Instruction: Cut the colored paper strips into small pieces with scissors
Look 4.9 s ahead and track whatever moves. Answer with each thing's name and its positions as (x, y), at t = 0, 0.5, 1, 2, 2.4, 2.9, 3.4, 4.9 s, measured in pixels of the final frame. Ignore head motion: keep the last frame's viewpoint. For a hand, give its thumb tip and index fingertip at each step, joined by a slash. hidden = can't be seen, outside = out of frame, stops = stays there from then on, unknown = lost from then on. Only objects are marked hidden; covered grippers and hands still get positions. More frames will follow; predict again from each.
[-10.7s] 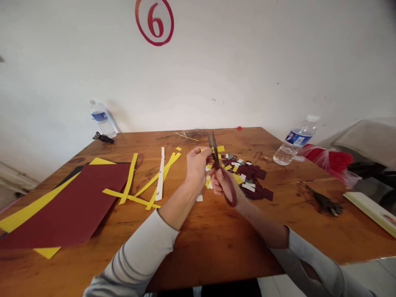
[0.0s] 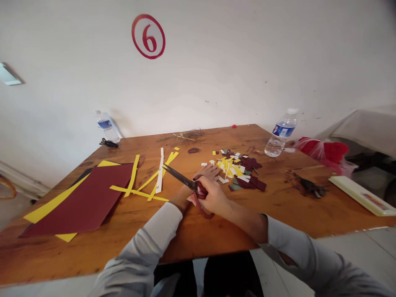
red-handled scissors: (193, 186) (196, 174) (200, 168) (207, 167) (207, 167) (207, 167) (207, 166) (202, 168)
white-backed paper strip: (161, 171) (161, 171) (161, 171) (161, 171) (160, 162) (161, 162) (167, 161) (174, 151)
yellow paper strip: (133, 176) (133, 176) (133, 176) (133, 176) (133, 176) (133, 176) (133, 176) (176, 156)
yellow paper strip: (156, 174) (156, 174) (156, 174) (156, 174) (156, 174) (169, 159) (173, 163) (156, 177)
yellow paper strip: (163, 172) (163, 172) (163, 172) (163, 172) (163, 172) (162, 163) (167, 164) hidden
right hand: (187, 196)/(195, 190) (189, 185)/(199, 185) (192, 176)/(200, 182) (196, 177)/(201, 181) (195, 176)/(200, 181) (195, 175)/(200, 180) (195, 176)/(200, 180) (191, 182)/(197, 180)

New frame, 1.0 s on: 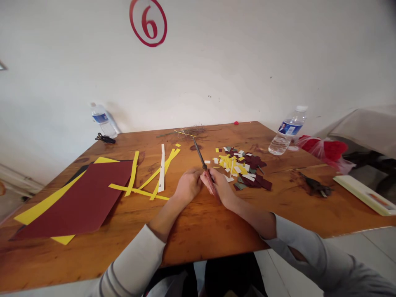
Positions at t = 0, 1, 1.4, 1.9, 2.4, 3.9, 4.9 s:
red-handled scissors: (205, 167) (212, 166) (212, 166) (212, 166) (212, 165) (207, 166) (203, 176)
white-backed paper strip: (162, 168) (162, 168) (162, 160) (163, 159) (169, 159) (178, 148) (199, 158)
yellow paper strip: (133, 173) (133, 173) (133, 173) (133, 173) (133, 173) (180, 154) hidden
yellow paper strip: (158, 172) (158, 172) (158, 172) (171, 157) (175, 161) (156, 176) (156, 176)
yellow paper strip: (165, 168) (165, 168) (165, 168) (167, 162) (171, 162) hidden (170, 173)
left hand: (200, 180)/(204, 183) (201, 176)/(209, 171) (167, 169)/(167, 168) (159, 172)/(163, 170) (159, 169)/(163, 163) (179, 164)/(177, 163) (204, 167)/(201, 170)

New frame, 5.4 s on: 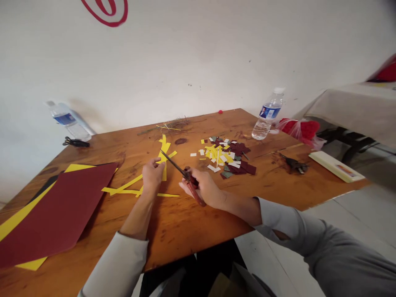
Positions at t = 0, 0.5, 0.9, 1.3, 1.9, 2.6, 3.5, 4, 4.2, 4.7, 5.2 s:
red-handled scissors: (186, 176) (183, 197) (185, 200) (191, 168) (190, 167) (188, 170) stops
small maroon paper piece: hidden hidden (242, 170) (182, 148) (159, 147) (165, 148) stops
left hand: (164, 163)/(163, 162) (240, 165)/(243, 169) (238, 172)/(241, 170) (193, 149)/(191, 151) (162, 146)/(158, 151) (168, 148)/(162, 156) stops
right hand: (177, 186)/(184, 183) (178, 218)/(187, 218) (184, 225)/(188, 223) (180, 180)/(184, 192) (186, 181)/(194, 182) (183, 182)/(197, 186) stops

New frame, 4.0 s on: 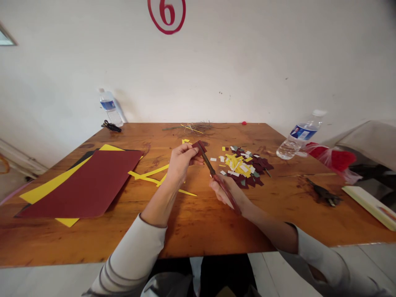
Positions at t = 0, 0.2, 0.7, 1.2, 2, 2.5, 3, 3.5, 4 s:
small maroon paper piece: (197, 148) (197, 148) (197, 147) (198, 148) (198, 149) (200, 152) (199, 155) (200, 159) hidden
left hand: (202, 148)/(195, 153) (203, 148)/(195, 153) (202, 147)/(193, 152) (203, 148)/(194, 153) (202, 147)/(193, 153) (204, 152)/(199, 156) (200, 154)/(197, 155) (202, 157)/(201, 160) (189, 161)/(192, 161)

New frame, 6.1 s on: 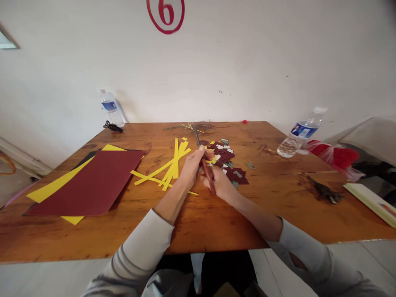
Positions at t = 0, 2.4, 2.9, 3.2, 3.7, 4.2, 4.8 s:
red-handled scissors: (203, 159) (244, 144) (244, 143) (244, 143) (243, 145) (231, 152) (227, 155)
pile of cut paper pieces: (223, 161) (222, 158) (221, 157) (219, 155) (215, 160) (211, 161) (211, 161)
left hand: (204, 144)/(209, 156) (209, 154)/(210, 146) (217, 157)/(217, 156) (211, 150)/(214, 149) (211, 148)/(209, 149) (194, 153)/(197, 148) (193, 154)/(197, 155)
right hand: (201, 179)/(205, 178) (233, 155)/(236, 153) (234, 155)/(236, 152) (234, 154)/(237, 152) (232, 155)/(235, 153) (220, 159)/(227, 165) (217, 159)/(226, 167)

